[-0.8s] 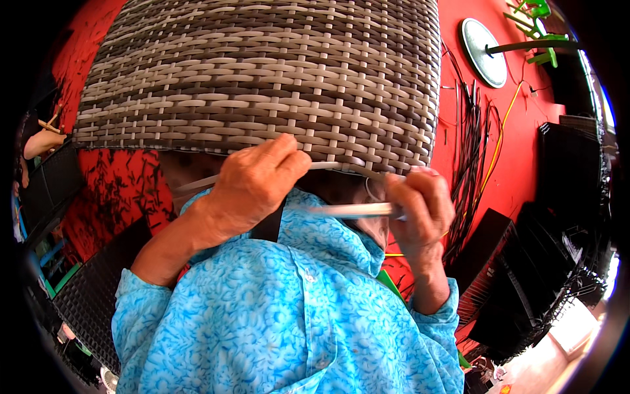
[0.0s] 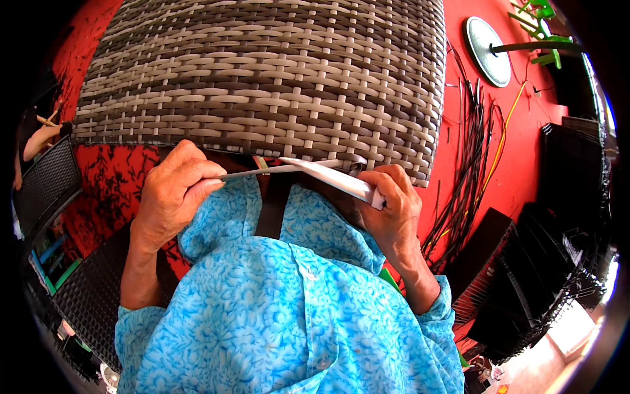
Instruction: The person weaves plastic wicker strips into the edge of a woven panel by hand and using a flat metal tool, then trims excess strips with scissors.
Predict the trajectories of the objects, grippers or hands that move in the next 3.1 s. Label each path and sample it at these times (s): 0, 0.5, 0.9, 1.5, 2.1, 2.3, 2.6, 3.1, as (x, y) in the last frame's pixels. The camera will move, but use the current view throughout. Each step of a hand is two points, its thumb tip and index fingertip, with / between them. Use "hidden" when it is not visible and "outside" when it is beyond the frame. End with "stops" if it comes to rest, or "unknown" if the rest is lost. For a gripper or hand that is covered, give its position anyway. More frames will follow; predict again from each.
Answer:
flat metal blade tool: (340, 181) (348, 184) (336, 188) (334, 188) (331, 184) (333, 207) (335, 208) (338, 212)
gray plastic wicker strip: (268, 170) (276, 156) (278, 167) (277, 172) (266, 177) (266, 177) (266, 164) (267, 152)
left hand: (219, 181)/(219, 170) (245, 182)/(240, 167) (223, 183)/(216, 180) (208, 192)/(201, 188) (199, 199)/(192, 191) (193, 202)/(188, 192) (183, 170)/(183, 171) (189, 144)/(177, 149)
right hand: (350, 188)/(360, 173) (374, 189)/(384, 177) (371, 190)/(368, 169) (371, 184)/(368, 169) (367, 183)/(361, 166) (365, 197)/(352, 179) (369, 203)/(359, 169) (364, 206)/(345, 162)

